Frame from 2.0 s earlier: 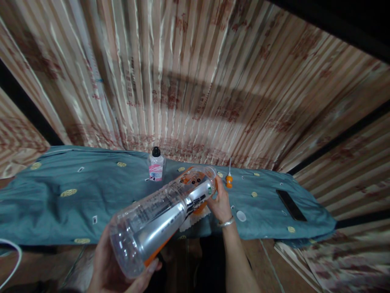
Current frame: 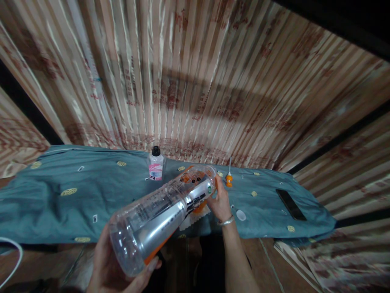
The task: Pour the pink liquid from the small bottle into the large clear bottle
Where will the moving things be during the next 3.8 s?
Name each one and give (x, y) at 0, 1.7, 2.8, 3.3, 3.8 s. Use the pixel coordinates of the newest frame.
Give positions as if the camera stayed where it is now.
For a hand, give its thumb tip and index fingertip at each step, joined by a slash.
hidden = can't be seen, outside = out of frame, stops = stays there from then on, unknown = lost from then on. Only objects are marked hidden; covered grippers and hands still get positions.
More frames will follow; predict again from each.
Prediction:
large clear bottle with silver label: (166, 215) (166, 215) (172, 213) (173, 212) (167, 215)
left hand: (155, 252)/(115, 220) (156, 253)/(115, 221) (159, 251)/(122, 217) (159, 250)/(122, 216) (158, 249)/(119, 216)

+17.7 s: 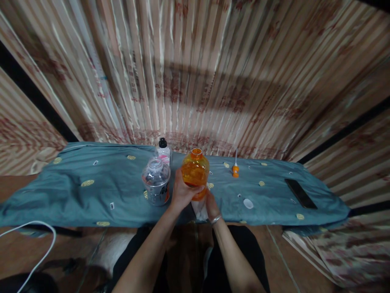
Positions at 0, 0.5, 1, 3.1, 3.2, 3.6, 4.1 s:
orange soap bottle: (196, 173) (204, 178) (215, 186) (213, 176) (213, 176) (211, 177) (203, 180)
white tissue: (200, 209) (204, 209) (204, 209) (200, 206) (199, 205) (194, 204) (195, 210)
left hand: (203, 185)/(188, 169) (213, 191)/(199, 175) (194, 185)/(191, 178) (199, 191)/(199, 187) unknown
right hand: (204, 185)/(196, 188) (197, 193)/(204, 176) (205, 198)/(213, 189) (205, 184)/(212, 177) (205, 184)/(213, 176) (202, 185)/(210, 177) (194, 191)/(200, 178)

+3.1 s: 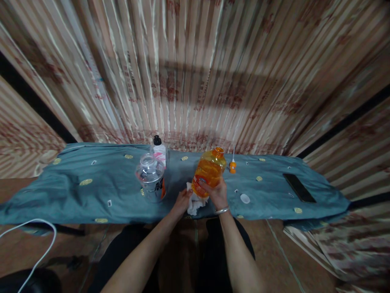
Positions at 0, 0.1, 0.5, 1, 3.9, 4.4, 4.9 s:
orange soap bottle: (208, 173) (208, 173) (206, 173) (198, 176) hidden hidden hidden
orange pump head with tube: (232, 166) (232, 166) (232, 166) (232, 166) (204, 153) (206, 154) (208, 155)
white tissue: (196, 202) (194, 202) (190, 200) (189, 205) (185, 201) stops
right hand: (199, 181)/(208, 173) (200, 180)/(208, 173) (197, 182)/(206, 174) (190, 188)/(195, 175) (206, 163)/(205, 159) (204, 166)/(205, 158) (203, 171)/(198, 161)

